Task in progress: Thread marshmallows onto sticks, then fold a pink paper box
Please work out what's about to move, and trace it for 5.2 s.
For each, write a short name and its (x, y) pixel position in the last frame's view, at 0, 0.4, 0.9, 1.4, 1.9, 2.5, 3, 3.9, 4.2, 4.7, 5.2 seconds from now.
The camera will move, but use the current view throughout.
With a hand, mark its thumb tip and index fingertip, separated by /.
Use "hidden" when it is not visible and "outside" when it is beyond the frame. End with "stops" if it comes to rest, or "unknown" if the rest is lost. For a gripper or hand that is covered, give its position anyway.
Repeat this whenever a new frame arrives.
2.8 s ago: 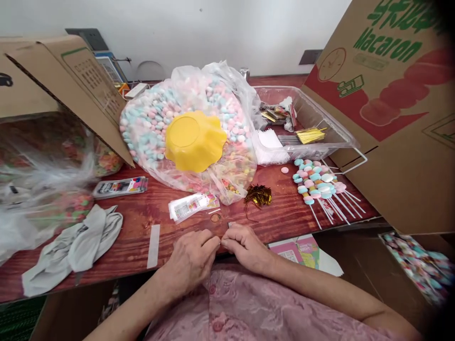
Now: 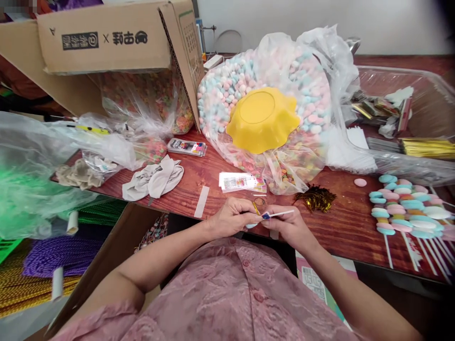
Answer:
wrapped marshmallow skewer: (254, 223) (234, 244) (238, 240) (255, 216) (240, 190) (232, 213) (138, 251) hidden hidden hidden hidden
gold twist tie: (256, 207) (257, 237) (255, 253) hidden hidden hidden hidden hidden hidden hidden hidden
left hand: (265, 218)/(260, 226) (257, 256)/(257, 245) (245, 240)/(258, 239) (253, 252)/(250, 254) (236, 208)/(246, 206) (236, 215)/(241, 201) (133, 252)/(145, 250) (241, 184)/(239, 188) (242, 182)/(240, 188) (239, 186)/(239, 192) (238, 185)/(238, 190)
right hand: (262, 220)/(265, 225) (269, 257)/(257, 263) (263, 256)/(258, 257) (261, 203)/(256, 210) (252, 213)/(246, 220) (239, 202)/(242, 207) (230, 223)/(231, 226) (386, 239)/(387, 239) (399, 237)/(388, 239) outside (453, 196)/(442, 197)

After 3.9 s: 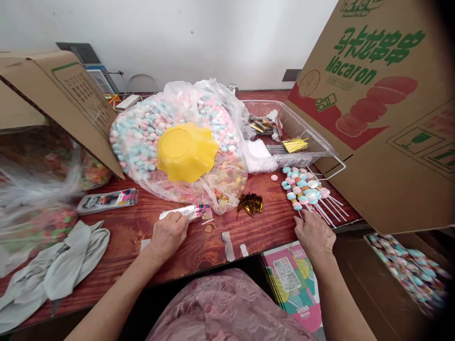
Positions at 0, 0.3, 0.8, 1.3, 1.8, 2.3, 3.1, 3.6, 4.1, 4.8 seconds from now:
pastel marshmallow skewer: hidden hidden hidden hidden hidden hidden hidden (273, 198) (215, 225) (207, 235)
clear printed candy wrapper: hidden hidden hidden hidden hidden hidden (192, 214) (194, 215) (184, 223) (177, 238)
left hand: (185, 220)/(185, 224) (185, 218)/(186, 224) (183, 224)/(186, 228) (183, 222)/(184, 227) (184, 221)/(185, 227) (182, 223)/(188, 227) (183, 221)/(186, 224) (184, 222)/(185, 224) (186, 226)/(189, 230) (196, 245)/(194, 234)
right hand: (300, 217)/(301, 215) (305, 212)/(302, 216) (323, 189)/(322, 188) (312, 176)/(309, 178) (304, 176)/(306, 179) (299, 176)/(299, 179) (301, 172)/(305, 177) (287, 208)/(288, 206) (239, 221)/(234, 224) (232, 238)/(225, 240)

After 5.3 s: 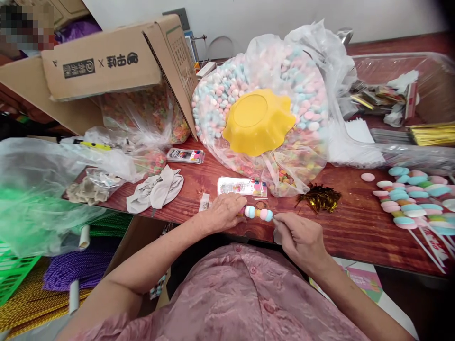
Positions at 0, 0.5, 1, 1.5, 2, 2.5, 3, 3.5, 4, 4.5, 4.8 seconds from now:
pastel marshmallow skewer: (254, 213) (255, 217) (243, 206) (235, 207) (245, 201) (238, 206) (236, 205) (236, 203) (230, 199) (221, 192) (233, 186)
clear printed candy wrapper: (220, 206) (215, 195) (216, 183) (214, 189) (219, 188) (214, 188) (215, 190) (221, 192) (223, 192) (220, 191) (233, 186)
left hand: (242, 215)/(241, 211) (249, 222)/(270, 211) (220, 175)/(225, 177) (219, 174)/(224, 190) (224, 175)/(233, 182) (223, 185)/(230, 192) (222, 179)/(227, 192) (235, 191)/(233, 194) (233, 189)/(236, 201) (237, 191)/(231, 202) (250, 196)/(256, 208)
right hand: (277, 222)/(273, 224) (267, 223)/(265, 231) (267, 221)/(264, 221) (251, 222)/(254, 234) (270, 219)/(260, 212) (258, 220)/(258, 227) (254, 222)/(249, 225) (255, 221)/(252, 227) (245, 216)/(245, 226) (244, 222)/(238, 224) (242, 215)/(242, 226)

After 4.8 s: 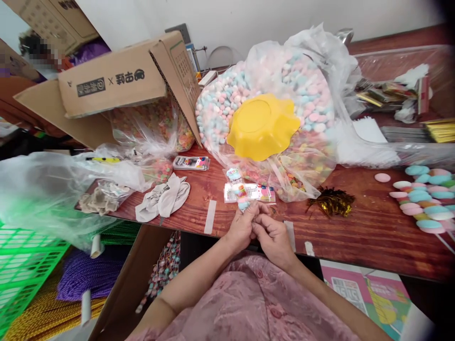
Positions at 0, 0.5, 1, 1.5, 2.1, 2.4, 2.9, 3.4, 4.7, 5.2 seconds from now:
pastel marshmallow skewer: (240, 192) (269, 203) (269, 222) (268, 241) (262, 205) (278, 208) (303, 205) (287, 204) (283, 203) (293, 205)
clear printed candy wrapper: (240, 192) (269, 203) (269, 222) (268, 241) (262, 205) (278, 208) (303, 205) (289, 202) (284, 201) (295, 204)
left hand: (258, 203)/(265, 215) (280, 254)/(273, 270) (262, 244)/(262, 248) (266, 246)/(255, 256) (255, 220)/(250, 230) (267, 225)/(262, 234) (289, 230)/(290, 236) (273, 228)/(275, 238) (271, 221)/(267, 234) (271, 217)/(262, 232)
right hand: (251, 222)/(251, 233) (270, 230)/(258, 227) (267, 241)/(264, 238) (273, 234)/(268, 238) (353, 219)/(341, 218) (324, 209)/(320, 210) (316, 222)/(307, 225) (298, 213)/(288, 211) (274, 225)/(261, 214) (274, 229)/(276, 232)

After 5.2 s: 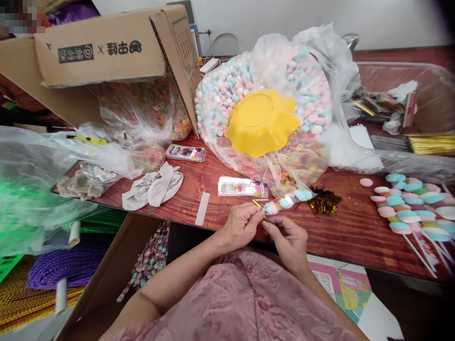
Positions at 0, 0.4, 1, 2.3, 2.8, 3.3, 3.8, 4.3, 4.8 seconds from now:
pastel marshmallow skewer: (286, 202) (308, 254) (308, 298) (253, 203) (166, 256) hidden hidden hidden hidden
clear printed candy wrapper: (288, 201) (310, 255) (313, 304) (253, 203) (166, 256) hidden hidden hidden hidden
left hand: (265, 212)/(254, 226) (279, 245)/(266, 253) (275, 263)/(262, 264) (251, 206)/(260, 202) (167, 253)/(172, 253) (245, 190)/(247, 190) (241, 189)/(242, 193) stops
right hand: (265, 223)/(267, 226) (273, 245)/(280, 252) (279, 263)/(265, 254) (261, 208)/(265, 212) (242, 226)/(236, 226) (312, 224)/(306, 227) (419, 232)/(420, 232) (430, 231)/(422, 232) (375, 182)/(375, 187)

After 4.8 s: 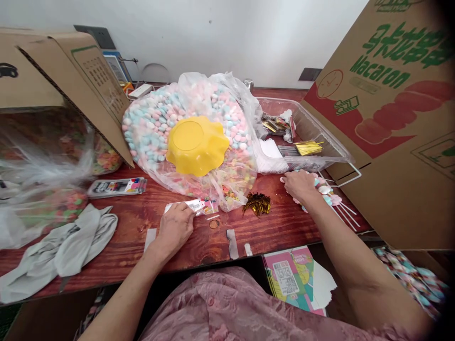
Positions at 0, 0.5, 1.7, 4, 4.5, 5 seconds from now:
loose pink marshmallow: (282, 179) hidden (275, 198) (275, 198) (275, 198) hidden
left hand: (192, 213)/(193, 218) (194, 216)/(195, 219) (193, 217)/(192, 222) (193, 225)/(194, 223) (191, 220)/(193, 220) (190, 219)/(187, 226)
right hand: (287, 180)/(289, 183) (274, 205)/(272, 199) (329, 204)/(323, 206) (308, 198)/(304, 195) (305, 191)/(303, 192) (340, 203)/(338, 202)

